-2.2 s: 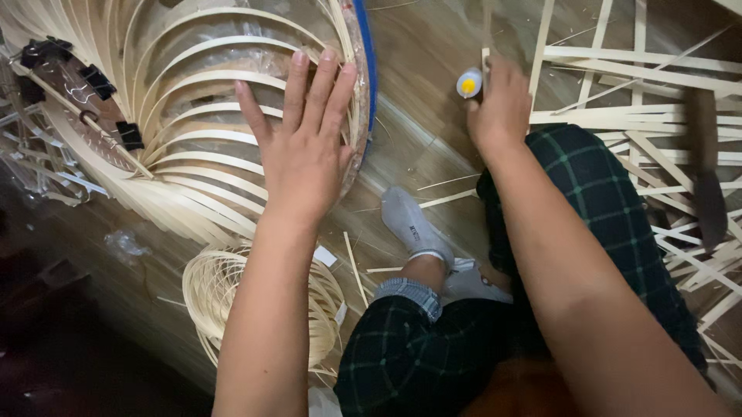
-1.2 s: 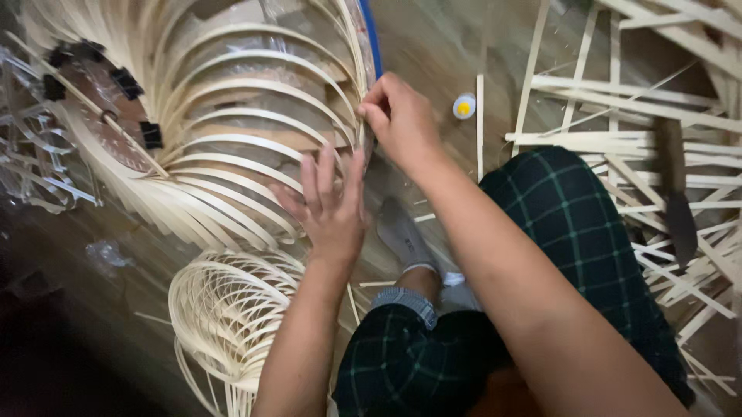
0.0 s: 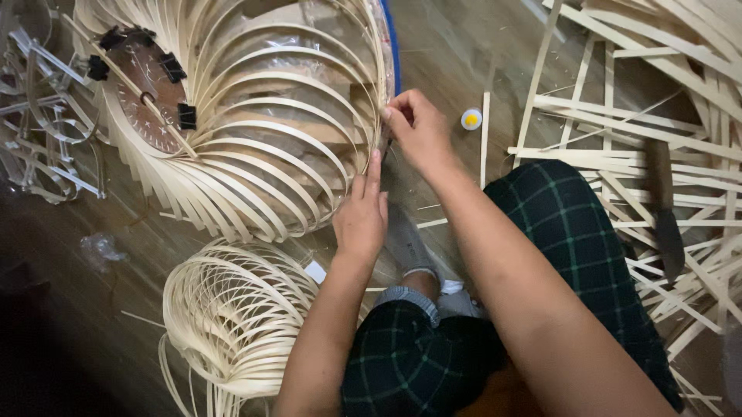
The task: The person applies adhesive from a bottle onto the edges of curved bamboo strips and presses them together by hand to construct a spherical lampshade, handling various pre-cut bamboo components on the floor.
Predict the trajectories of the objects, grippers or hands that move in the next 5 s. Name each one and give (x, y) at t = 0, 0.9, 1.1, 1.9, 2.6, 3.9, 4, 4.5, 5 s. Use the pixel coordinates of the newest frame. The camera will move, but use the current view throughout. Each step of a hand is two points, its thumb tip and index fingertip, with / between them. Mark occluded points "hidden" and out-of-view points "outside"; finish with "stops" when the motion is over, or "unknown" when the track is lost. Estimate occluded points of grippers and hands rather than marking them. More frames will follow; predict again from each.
left hand: (385, 199)/(374, 154) (388, 195)/(378, 148) (388, 189)/(374, 142) (389, 196)/(373, 147) (379, 203)/(369, 169) (385, 201)/(372, 155) (385, 202)/(373, 155) (389, 196)/(376, 149) (393, 173)/(372, 122)
right hand: (386, 113)/(393, 111) (381, 106)/(388, 99) (380, 106)/(388, 99) (373, 120)/(386, 119) (377, 126)/(380, 124) (386, 100)/(394, 99) (386, 102)/(393, 100) (385, 103)/(393, 101) (400, 113)/(407, 111)

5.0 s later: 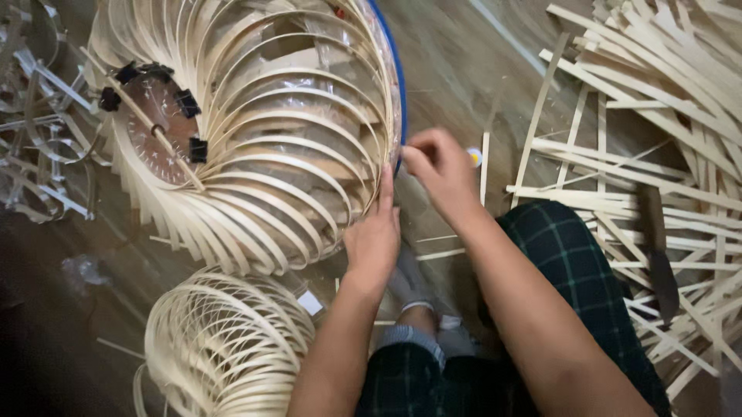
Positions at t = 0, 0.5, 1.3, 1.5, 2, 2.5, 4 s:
small glue bottle with yellow nozzle: (474, 158) (470, 164) (448, 148) (441, 153) (431, 168) (436, 167) (436, 173)
left hand: (398, 210)/(383, 161) (396, 192)/(374, 145) (395, 194)/(374, 154) (397, 202)/(375, 162) (390, 196)/(374, 157) (388, 202)/(373, 165) (390, 203)/(374, 164)
right hand: (410, 155)/(416, 153) (459, 178)/(486, 147) (429, 166)/(445, 137) (425, 170)/(439, 143) (421, 185)/(430, 152) (427, 186)/(436, 149) (425, 187)/(437, 157)

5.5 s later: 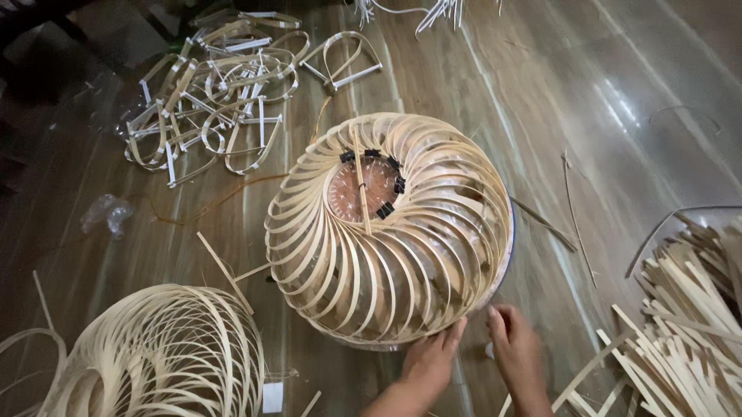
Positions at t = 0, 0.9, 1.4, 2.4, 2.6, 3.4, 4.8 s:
left hand: (446, 348)/(461, 317) (454, 353)/(463, 320) (455, 350)/(462, 313) (450, 357)/(461, 323) (449, 353)/(462, 321) (440, 361)/(447, 327) (419, 369)/(429, 334)
right hand: (494, 316)/(493, 317) (484, 304)/(482, 303) (483, 302)/(481, 305) (476, 304)/(473, 313) (475, 306)/(473, 316) (464, 316)/(466, 322) (448, 329)/(454, 334)

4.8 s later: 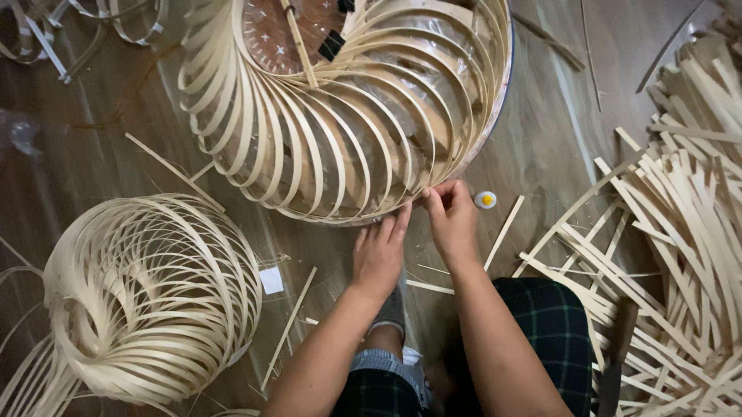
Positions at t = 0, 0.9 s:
left hand: (398, 237)/(406, 201) (377, 242)/(380, 211)
right hand: (427, 191)/(434, 196) (411, 200)/(407, 193)

